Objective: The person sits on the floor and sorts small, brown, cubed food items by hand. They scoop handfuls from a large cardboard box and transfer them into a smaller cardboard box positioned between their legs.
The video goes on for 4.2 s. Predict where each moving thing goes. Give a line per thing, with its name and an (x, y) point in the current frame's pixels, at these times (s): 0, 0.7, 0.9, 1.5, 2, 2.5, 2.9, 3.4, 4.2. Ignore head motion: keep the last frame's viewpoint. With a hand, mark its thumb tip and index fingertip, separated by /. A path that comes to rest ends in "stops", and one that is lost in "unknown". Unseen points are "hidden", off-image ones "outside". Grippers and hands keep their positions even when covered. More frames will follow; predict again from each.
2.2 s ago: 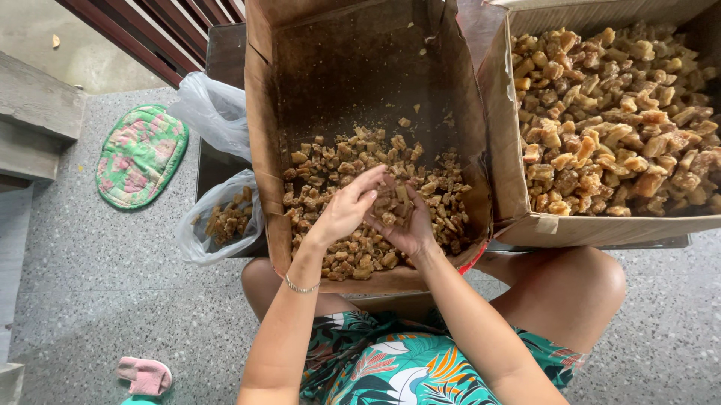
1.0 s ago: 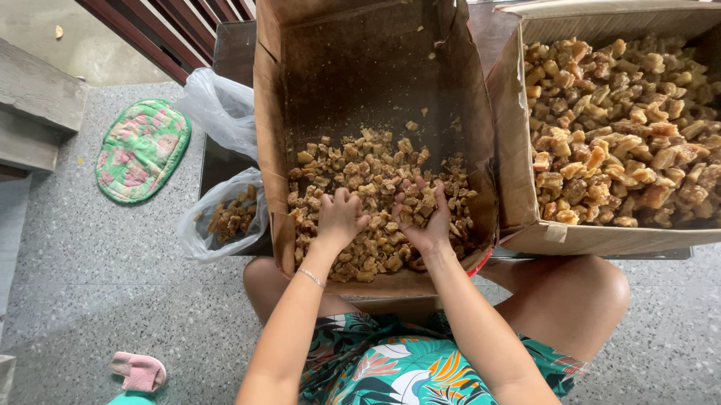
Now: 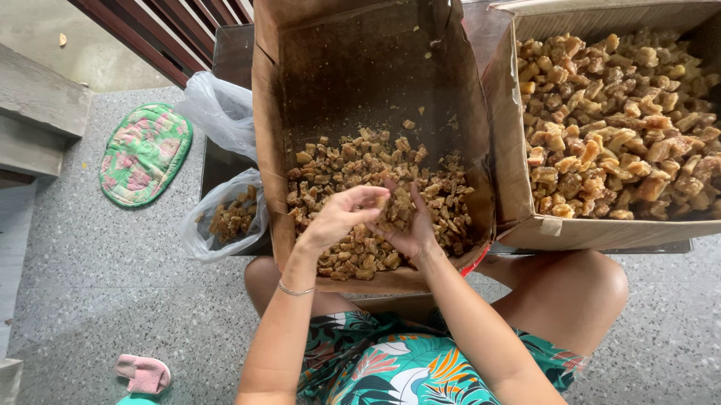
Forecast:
handful of brown food cubes: (398, 208) (659, 116) (629, 113) hidden hidden hidden hidden hidden hidden
pile of small brown food cubes: (373, 202) (373, 202) (373, 202) (372, 197) (370, 197) (370, 196) (364, 194) (366, 198) (374, 188)
left hand: (379, 213)/(387, 190) (330, 223)/(328, 208) (354, 268)/(330, 219) (373, 229)/(358, 194) (325, 208)/(314, 178) (314, 255)/(313, 212) (351, 222)/(331, 185) (323, 254)/(307, 217) (365, 190)/(366, 174)
right hand: (418, 184)/(384, 182) (677, 91)/(680, 82) (673, 81)/(683, 65) (397, 226)/(378, 195) (419, 185)/(424, 159) (454, 233)/(433, 194) (387, 229)/(389, 174) (424, 260)/(412, 201) (429, 178)/(434, 170)

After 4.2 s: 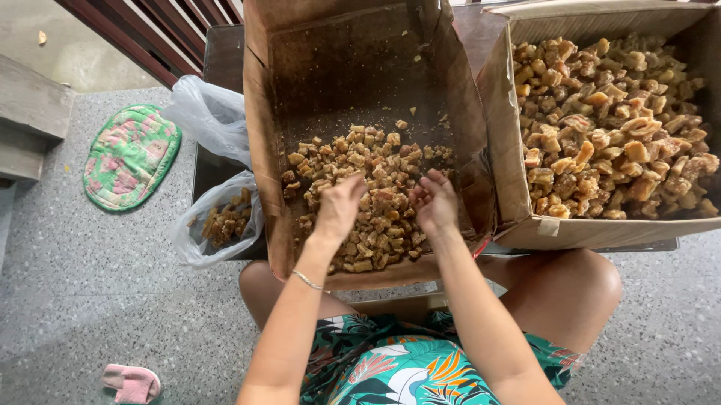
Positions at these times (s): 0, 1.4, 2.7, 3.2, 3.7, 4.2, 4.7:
handful of brown food cubes: hidden (427, 204) (417, 203) (407, 204) (396, 206) (398, 208) (401, 207)
left hand: (362, 192)/(363, 176) (371, 195)/(370, 182) (371, 164)/(372, 145) (384, 168)/(388, 168) (374, 182)/(375, 166) (369, 190)/(378, 190) (367, 188)/(377, 177)
right hand: (425, 180)/(430, 172) (442, 178)/(419, 173) (428, 182)/(415, 184) (415, 179)/(403, 175) (406, 184)/(391, 178) (406, 186)/(393, 182) (413, 185)/(396, 182)

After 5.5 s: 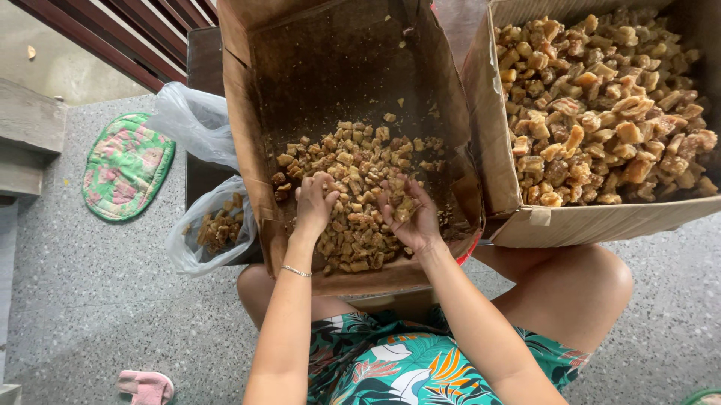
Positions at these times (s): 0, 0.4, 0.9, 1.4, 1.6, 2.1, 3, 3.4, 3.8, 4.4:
handful of brown food cubes: (401, 204) (403, 205) (402, 204) (380, 210) (393, 199) (397, 203) (514, 128) (627, 84) hidden hidden
handful of brown food cubes: hidden hidden hidden hidden hidden hidden hidden hidden (365, 218) (403, 203)
left hand: (337, 193)/(329, 182) (322, 188)/(319, 186) (323, 191)/(325, 183) (362, 194)/(367, 185) (326, 184)/(328, 169) (333, 195)/(335, 187) (335, 266)/(323, 250) (333, 261)/(331, 253) (349, 210)/(354, 199) (367, 219)/(370, 202)
right hand: (413, 181)/(400, 177) (414, 181)/(400, 173) (416, 181)/(402, 175) (391, 178)/(364, 182) (413, 175)/(390, 172) (414, 181)/(394, 173) (532, 112)/(524, 107) (636, 51)/(652, 36) (384, 189)/(362, 199) (417, 187)/(409, 183)

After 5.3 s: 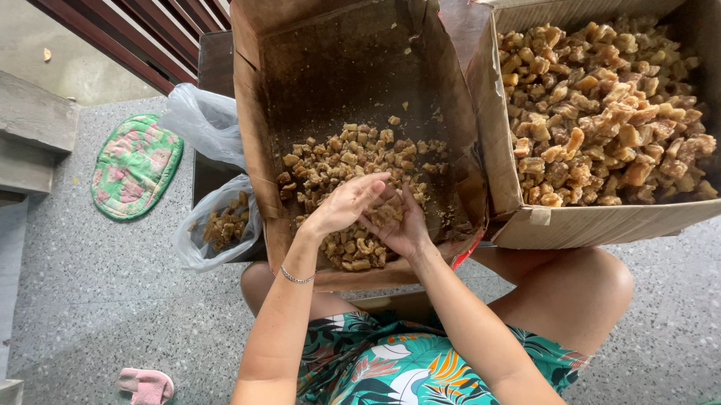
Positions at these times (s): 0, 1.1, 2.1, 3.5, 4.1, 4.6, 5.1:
handful of brown food cubes: (386, 213) (398, 207) (397, 208) (396, 197) (408, 198) stops
left hand: (379, 188)/(388, 175) (346, 208)/(345, 201) (359, 169)/(368, 162) (355, 203)/(362, 194) (344, 194)/(351, 174) (343, 220)/(351, 203) (365, 213)/(361, 207)
right hand: (408, 184)/(379, 185) (416, 187)/(396, 183) (411, 191)/(395, 182) (413, 183)/(399, 173) (426, 179)/(410, 172) stops

